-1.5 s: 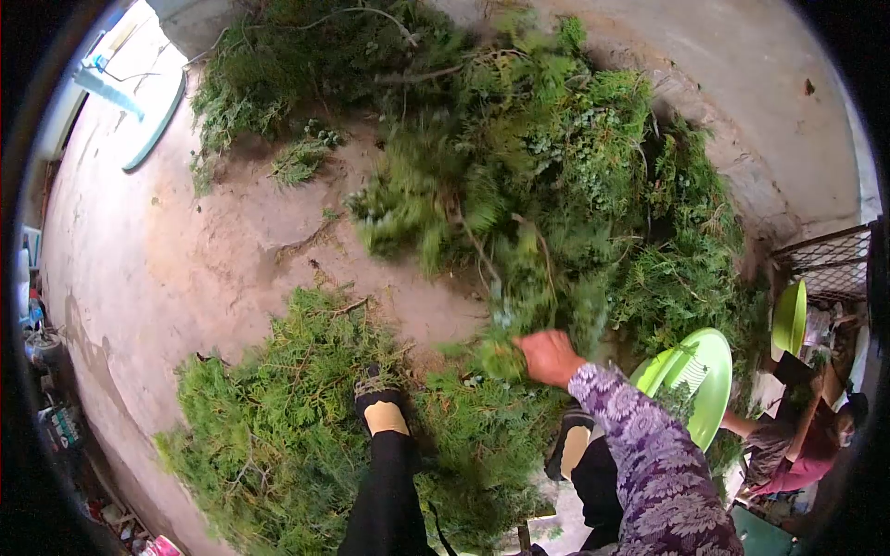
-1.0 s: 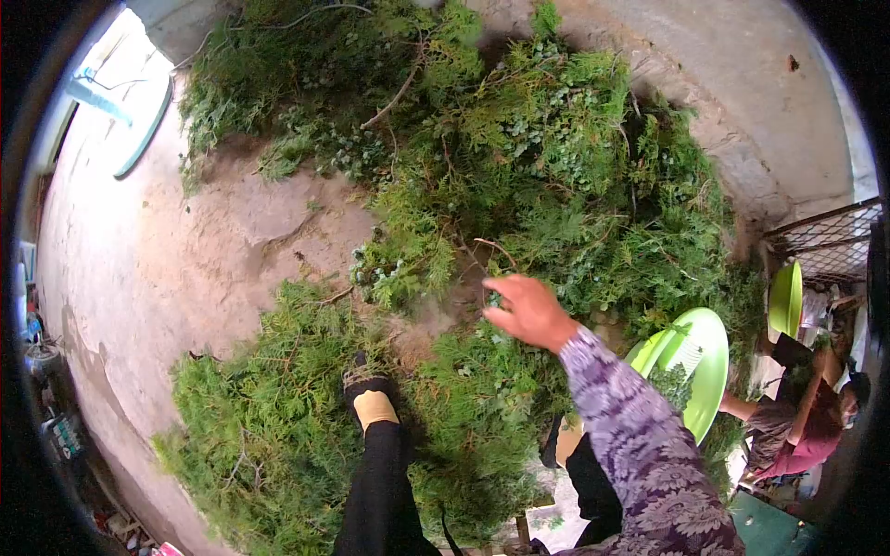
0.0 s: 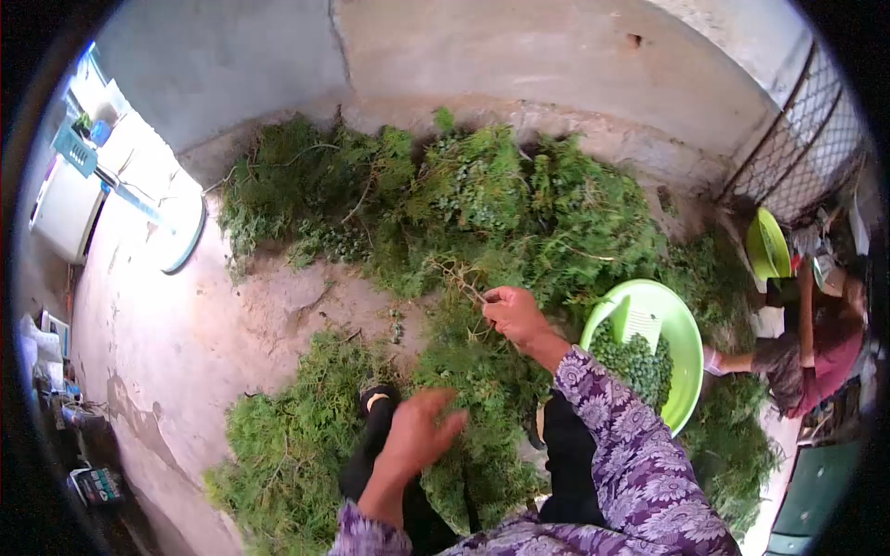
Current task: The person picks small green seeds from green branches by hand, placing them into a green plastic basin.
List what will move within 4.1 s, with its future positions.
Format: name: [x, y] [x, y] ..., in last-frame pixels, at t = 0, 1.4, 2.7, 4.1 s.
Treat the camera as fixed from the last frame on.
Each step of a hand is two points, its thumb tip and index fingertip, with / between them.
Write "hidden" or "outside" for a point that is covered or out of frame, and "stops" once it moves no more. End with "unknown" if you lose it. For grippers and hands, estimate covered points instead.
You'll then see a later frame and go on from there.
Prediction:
green cypress branch with seeds: [442, 285] [502, 308] [478, 322] [481, 342]
left hand: [464, 415]/[452, 395] [522, 333]/[521, 350] [488, 342]/[476, 329] [516, 353]/[515, 349]
right hand: [484, 309]/[482, 301] [581, 328]/[566, 315] [594, 305]/[588, 302] [553, 350]/[552, 326]

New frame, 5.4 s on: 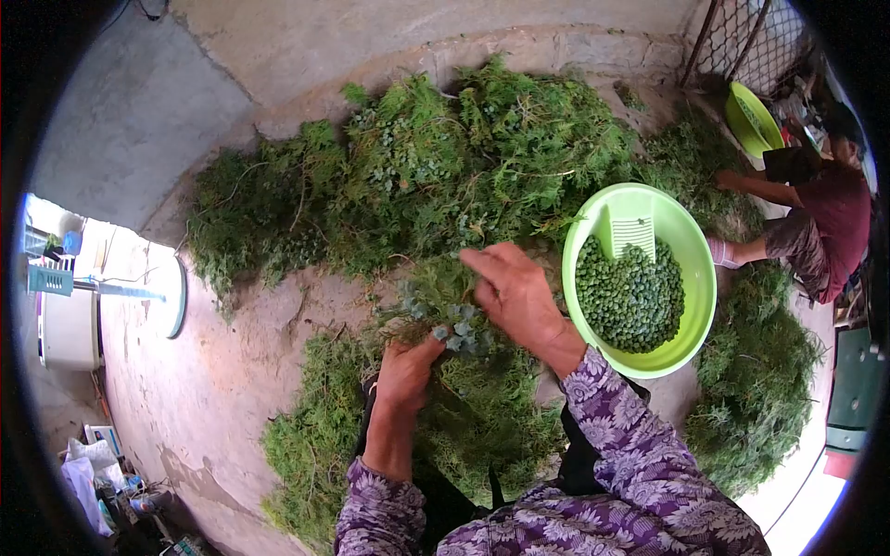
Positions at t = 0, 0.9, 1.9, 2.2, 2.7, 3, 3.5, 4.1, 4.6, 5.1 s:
green cypress branch with seeds: [437, 313] [440, 310] [433, 307] [427, 309] [427, 311] [426, 312] [439, 325] [418, 317] [424, 309] [426, 317]
handful of small green seeds: hidden hidden hidden [492, 294] [480, 302] [472, 307] [479, 315] [490, 326] [477, 303] [490, 337]
left hand: [439, 336]/[444, 327] [432, 332]/[440, 321] [421, 328]/[424, 321] [425, 326]/[426, 316] [428, 333]/[432, 328] [428, 335]/[432, 330] [434, 345]/[440, 338] [385, 327]/[391, 316] [404, 324]/[401, 316] [410, 330]/[416, 322]
right hand: [489, 278]/[473, 253] [479, 314]/[473, 297] [501, 276]/[489, 274] [461, 311]/[458, 298] [448, 324]/[449, 305] [453, 329]/[446, 308] [481, 333]/[478, 316] [468, 298]/[464, 306] [451, 316]/[454, 310] [464, 326]/[468, 330]

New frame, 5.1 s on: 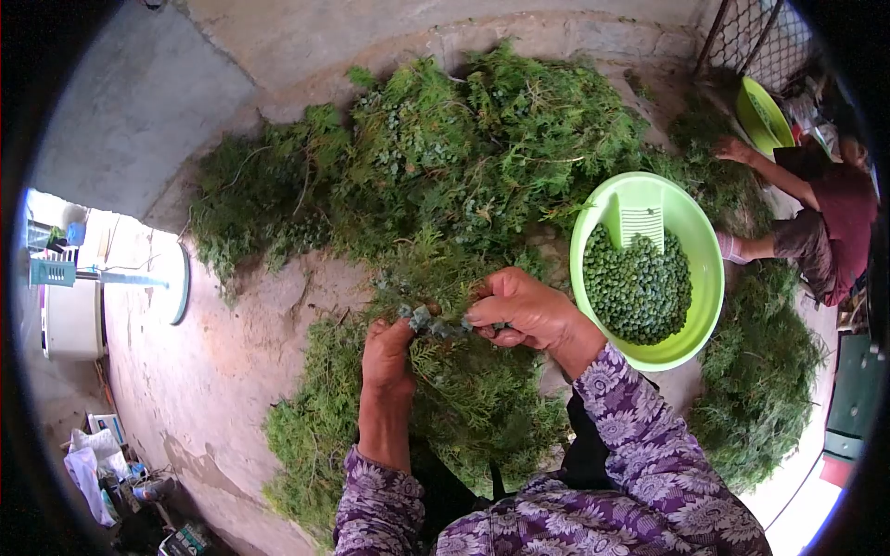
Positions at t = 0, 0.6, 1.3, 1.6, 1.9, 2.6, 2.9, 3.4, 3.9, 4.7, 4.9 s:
green cypress branch with seeds: [431, 303] [425, 312] [425, 295] [436, 292] [435, 293] [436, 298] [435, 298] [408, 312] [388, 309] [398, 293] [403, 291]
handful of small green seeds: [498, 325] [490, 327] [482, 329] [482, 327] hidden hidden hidden [504, 353] hidden hidden hidden
left hand: [414, 316]/[421, 308] [411, 317]/[424, 311] [394, 298]/[407, 293] [420, 301]/[423, 293] [419, 303]/[424, 297] [419, 311]/[404, 304] [419, 311]/[409, 310] [371, 312]/[380, 303] [349, 318]/[356, 303] [377, 295]/[385, 290] [380, 293]/[380, 291]
right hand: [470, 313]/[475, 318] [465, 331]/[470, 333] [460, 302]/[458, 313] [456, 297]/[458, 305] [457, 306]/[463, 305] [452, 321]/[457, 314] [447, 329]/[455, 322] [479, 331]/[474, 341] [640, 231]/[644, 212] [418, 354]/[416, 331] [421, 359]/[423, 339]

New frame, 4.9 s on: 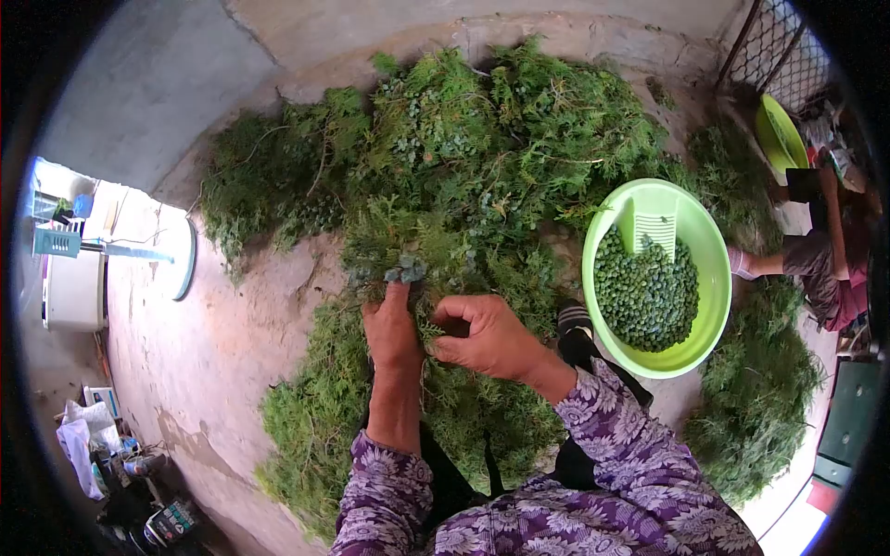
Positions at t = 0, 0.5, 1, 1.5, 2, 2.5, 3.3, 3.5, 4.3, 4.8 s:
green cypress branch with seeds: [420, 278] [407, 283] [412, 286] [411, 285] [387, 290] [412, 283] [434, 273] [428, 274] [433, 269] [438, 271]
handful of small green seeds: hidden [469, 320] [475, 313] [481, 305] [487, 298] [482, 290] [474, 277] [468, 281] [466, 282] [473, 284]
left hand: [396, 278]/[396, 277] [354, 276]/[370, 266] [382, 273]/[390, 269] [371, 275]/[376, 273] [358, 271]/[353, 276] [412, 282]/[419, 280] [444, 282]/[452, 286] stops
right hand: [435, 348]/[437, 328] [475, 314]/[463, 310] [444, 355]/[434, 325] [455, 345]/[454, 328] [492, 279]/[481, 281] [465, 278]/[469, 264] [450, 287]/[475, 257] [451, 287]/[468, 262] [452, 301]/[465, 261] [462, 299]/[470, 268]

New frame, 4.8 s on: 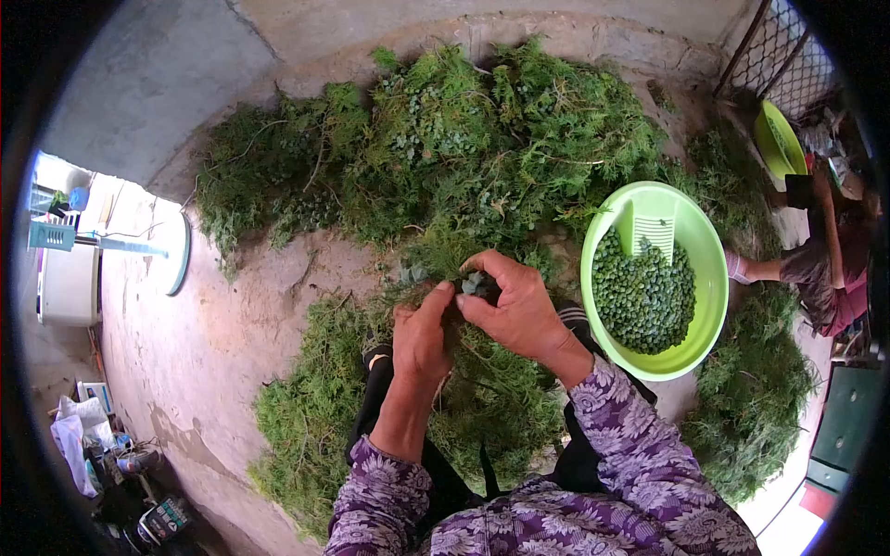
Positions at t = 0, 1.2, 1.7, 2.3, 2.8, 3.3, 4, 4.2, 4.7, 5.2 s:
green cypress branch with seeds: [439, 271] [451, 292] [473, 285] [483, 293] [461, 295] [450, 296] [456, 297] [460, 299] [470, 312] [470, 310]
handful of small green seeds: hidden hidden hidden [546, 241] hidden hidden [513, 275] [522, 274] [540, 272] [530, 267]
left hand: [442, 287]/[452, 288] [470, 304]/[468, 310] [492, 304]/[492, 310] [492, 310]/[489, 317] [464, 319]/[453, 335] [452, 326]/[431, 315] [461, 317]/[459, 320] [456, 322]/[454, 330] [470, 333]/[467, 335] [469, 346]/[456, 340]
right hand: [464, 301]/[472, 269] [619, 229]/[621, 216] [509, 300]/[504, 278] [550, 247]/[544, 231] [529, 244]/[524, 253] [498, 286]/[472, 263] [507, 283]/[501, 276] [516, 284]/[508, 282] [532, 271]/[537, 268] [524, 240]/[512, 251]

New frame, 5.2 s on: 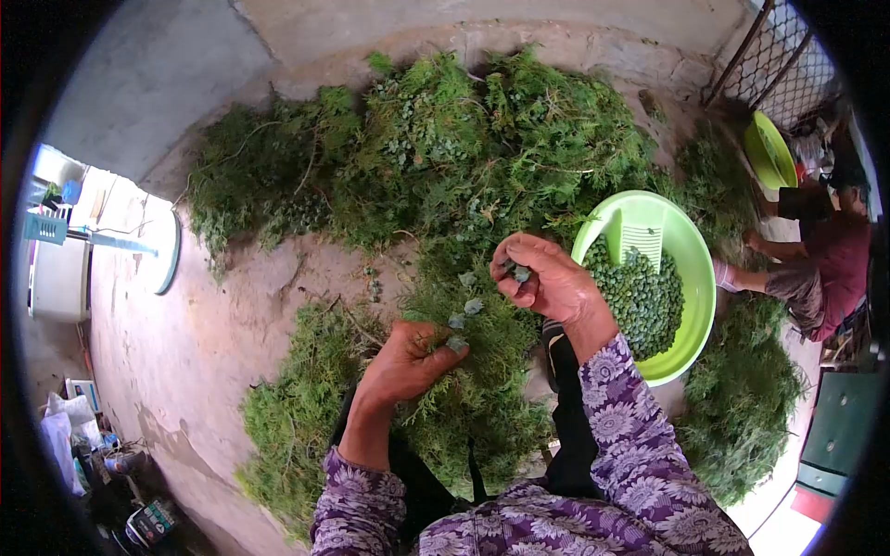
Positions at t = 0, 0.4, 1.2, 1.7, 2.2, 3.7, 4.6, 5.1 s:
green cypress branch with seeds: [459, 314] [458, 317] [453, 314] [456, 318] [444, 310] [392, 323] [371, 325] [399, 309]
handful of small green seeds: [519, 272] [513, 277] [502, 287] [499, 288] [496, 289] hidden hidden hidden
left hand: [458, 350]/[445, 343] [463, 349]/[457, 343] [459, 338]/[457, 345] [464, 343]/[462, 346] [454, 330]/[452, 337] [303, 296]/[319, 308] [299, 289]/[307, 298] [330, 266]/[341, 260]
right hand: [513, 247]/[502, 257] [473, 277]/[471, 276] [482, 307]/[475, 286] [500, 288]/[501, 287] [467, 313]/[463, 288] [667, 229]/[679, 221] [472, 296]/[476, 279] [456, 341]/[460, 321]

